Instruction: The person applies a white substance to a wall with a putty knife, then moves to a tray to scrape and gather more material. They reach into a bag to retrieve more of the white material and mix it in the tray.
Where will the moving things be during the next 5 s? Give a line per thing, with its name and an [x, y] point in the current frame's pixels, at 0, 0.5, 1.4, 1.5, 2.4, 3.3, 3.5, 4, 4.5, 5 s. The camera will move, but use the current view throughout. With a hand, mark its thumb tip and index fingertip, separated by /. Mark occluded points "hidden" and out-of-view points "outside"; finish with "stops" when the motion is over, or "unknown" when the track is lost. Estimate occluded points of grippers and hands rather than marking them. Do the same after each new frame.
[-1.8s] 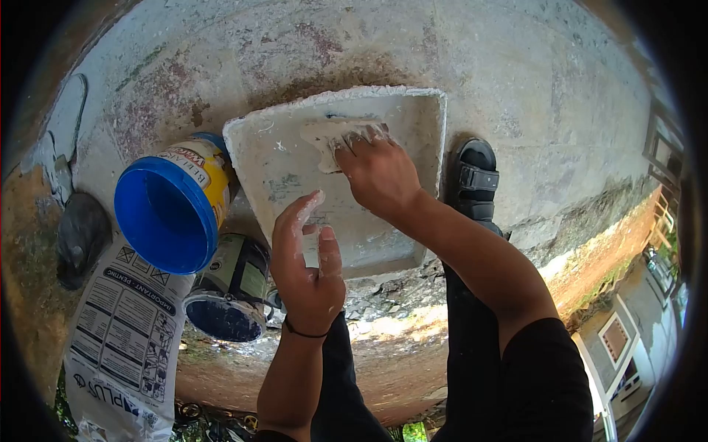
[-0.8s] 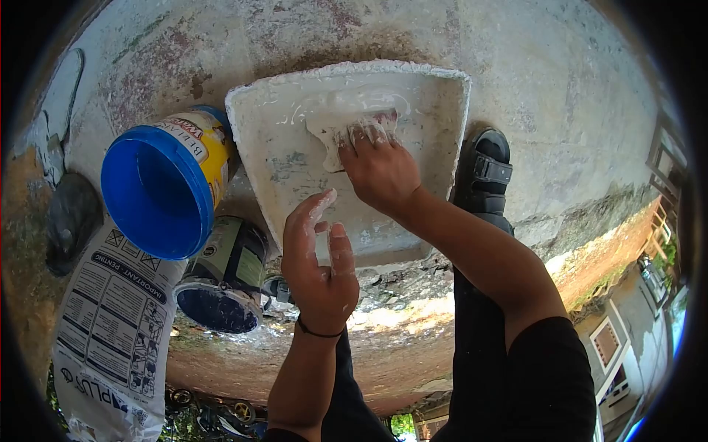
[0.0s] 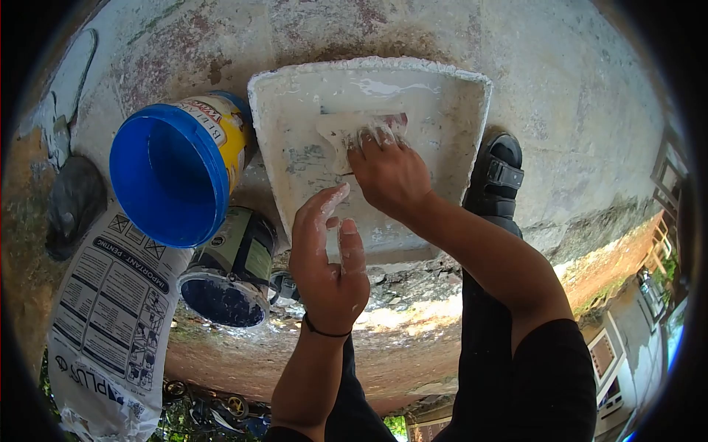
wide plaster-coated scraper: [362, 135] [351, 115] [346, 124] [350, 124] [354, 120] [371, 126] [370, 139] [378, 119] [372, 121] [363, 142]
left hand: [344, 224]/[338, 190] [339, 220]/[331, 187] [324, 239]/[318, 208] [325, 242]/[319, 210] [341, 232]/[336, 198] [358, 248]/[362, 209] [369, 273]/[389, 228] [474, 366]/[463, 317] [456, 368]/[450, 314] [465, 337]/[450, 294]
right hand: [362, 164]/[362, 156] [351, 143]/[350, 131] [348, 151]/[345, 144] [348, 154]/[347, 148] [347, 158]/[348, 154] [363, 155]/[364, 149] [365, 169]/[366, 161] [373, 142]/[374, 136] [375, 142]/[367, 128] [364, 170]/[361, 158]

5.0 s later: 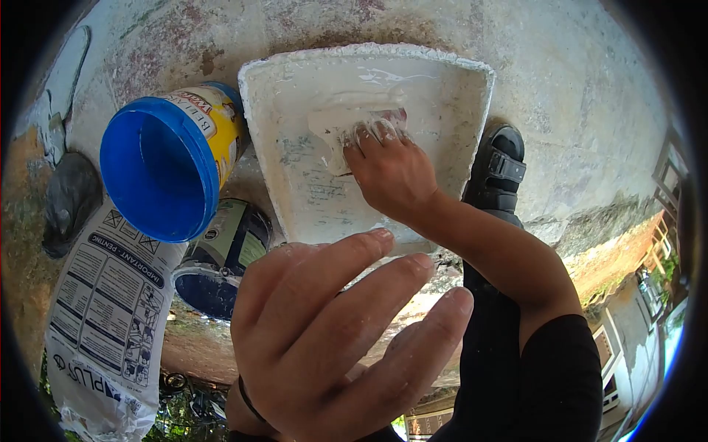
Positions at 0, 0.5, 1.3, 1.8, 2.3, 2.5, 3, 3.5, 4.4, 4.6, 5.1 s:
wide plaster-coated scraper: [358, 131] [370, 90] [379, 84] [387, 117] [389, 113] [386, 109] [379, 133] [356, 95] [381, 159] [373, 230] [363, 126]
left hand: [461, 349]/[446, 301] [385, 264]/[391, 234] [337, 262]/[355, 229] [392, 241]/[400, 206] [430, 187]/[443, 156] [430, 173]/[443, 142] [362, 284]/[382, 255] [308, 341]/[310, 323] [345, 342]/[352, 325] [346, 341]/[354, 326] [341, 337]/[348, 321]
right hand: [360, 161]/[356, 148] [357, 115]/[359, 107] [378, 115]/[377, 106] [389, 145]/[390, 136] [392, 141]/[393, 136] [393, 137]/[395, 131] [384, 168]/[383, 160] [333, 122]/[333, 117] [384, 205]/[378, 193] [369, 264]/[366, 254] [382, 144]/[373, 133]

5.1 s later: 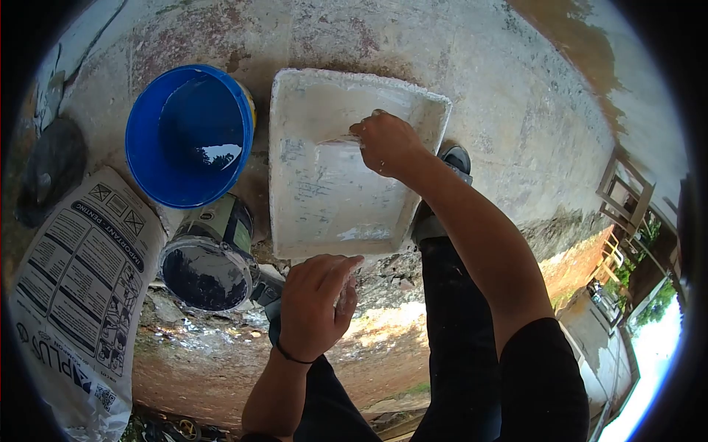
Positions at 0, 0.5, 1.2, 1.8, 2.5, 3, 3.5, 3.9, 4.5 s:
wide plaster-coated scraper: [347, 139] [351, 231] [365, 128] [360, 113] [370, 163] stops
left hand: [349, 284]/[360, 261] [309, 273]/[312, 254] [320, 224]/[328, 200] [345, 247]/[351, 226] [232, 396]/[229, 383] unknown
right hand: [370, 147]/[363, 140] [360, 242]/[353, 239] [377, 144]/[367, 132] [385, 130]/[375, 121] [342, 225]/[345, 210] unknown

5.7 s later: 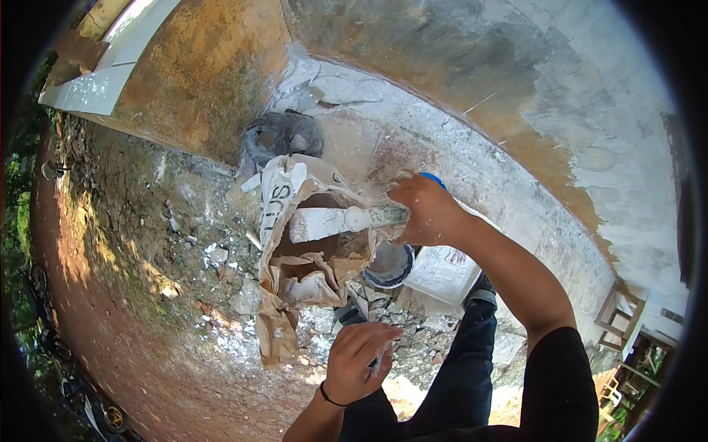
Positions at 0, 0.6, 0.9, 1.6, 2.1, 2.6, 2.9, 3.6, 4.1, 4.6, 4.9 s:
wide plaster-coated scraper: [454, 256] [454, 256] [454, 256] [454, 256] [454, 256] [454, 256] [454, 256] [454, 256] [454, 251] [459, 239] [493, 232]
white rectangular mixing tray: [447, 261] [447, 261] [447, 261] [447, 261] [447, 261] [447, 261] [447, 261] [447, 261] [464, 247] [469, 244] [495, 246]
narrow putty knife with handle: [347, 220] [457, 241] [474, 250] [470, 252] [468, 250] [474, 252] [493, 233] hidden hidden hidden hidden
left hand: [383, 348]/[398, 333] [460, 310]/[471, 299] [486, 287]/[495, 277] [493, 285]/[498, 282] [493, 286]/[498, 283] [490, 293]/[496, 289] [477, 307]/[485, 297] [423, 319]/[418, 315] [423, 287]/[416, 282] [424, 292]/[418, 281] [444, 294]/[437, 280]
right hand: [397, 239]/[388, 202] [471, 273]/[483, 250] [469, 273]/[482, 266] [461, 267]/[474, 268] [460, 264]/[472, 266] [467, 265]/[476, 268] [500, 266]/[508, 248] [474, 248]/[479, 238] [464, 260]/[464, 252] [470, 247]/[470, 242] [510, 240]/[508, 237]

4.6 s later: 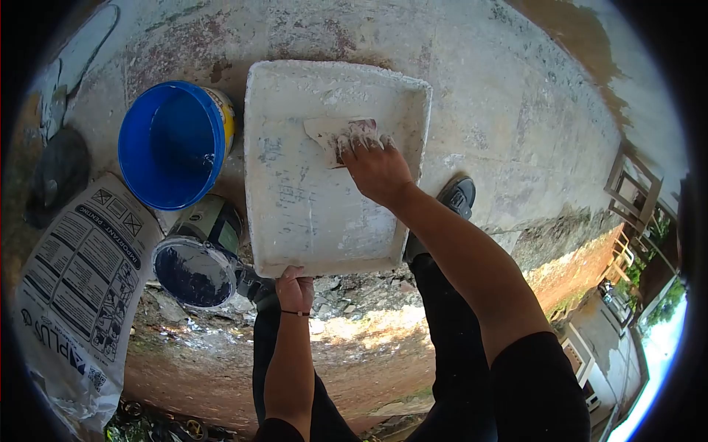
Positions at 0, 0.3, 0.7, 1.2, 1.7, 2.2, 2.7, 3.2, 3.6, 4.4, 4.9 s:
wide plaster-coated scraper: [342, 138] [402, 112] [607, 139] hidden hidden [667, 218] [657, 204] [644, 190] stops
white rectangular mixing tray: [334, 166] [371, 180] [634, 223] hidden hidden [673, 222] [660, 202] [646, 188] [642, 185] stops
left hand: [299, 269]/[288, 246] [303, 305]/[286, 272] [494, 417]/[500, 359] unknown
right hand: [354, 162]/[349, 149] [442, 139]/[436, 127] [650, 196]/[645, 188] unknown

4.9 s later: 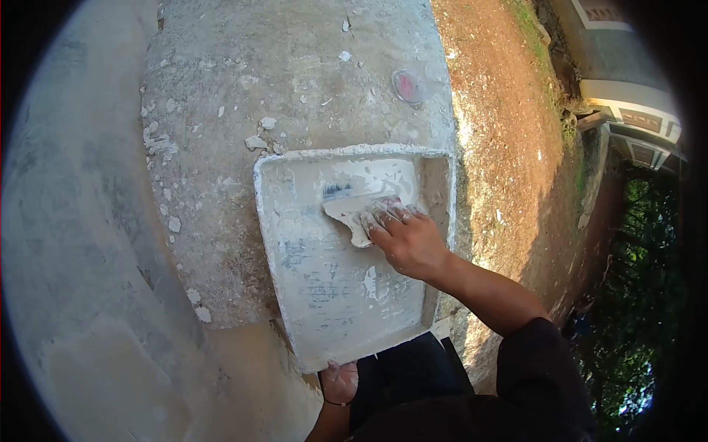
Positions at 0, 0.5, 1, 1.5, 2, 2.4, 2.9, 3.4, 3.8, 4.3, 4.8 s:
wide plaster-coated scraper: [361, 214] [363, 214] [365, 207] [373, 192] [354, 197] [339, 191] [385, 223] [377, 220] [379, 230] [363, 230] [363, 184]
right hand: [384, 242]/[377, 232] [379, 249]/[373, 237] [382, 239]/[377, 229] [389, 221]/[382, 213] [368, 227]/[359, 214] [349, 217]/[342, 207] [397, 252]/[389, 240] [391, 250]/[382, 239] [394, 260]/[379, 244] [380, 254]/[369, 240] [370, 211]/[360, 192]

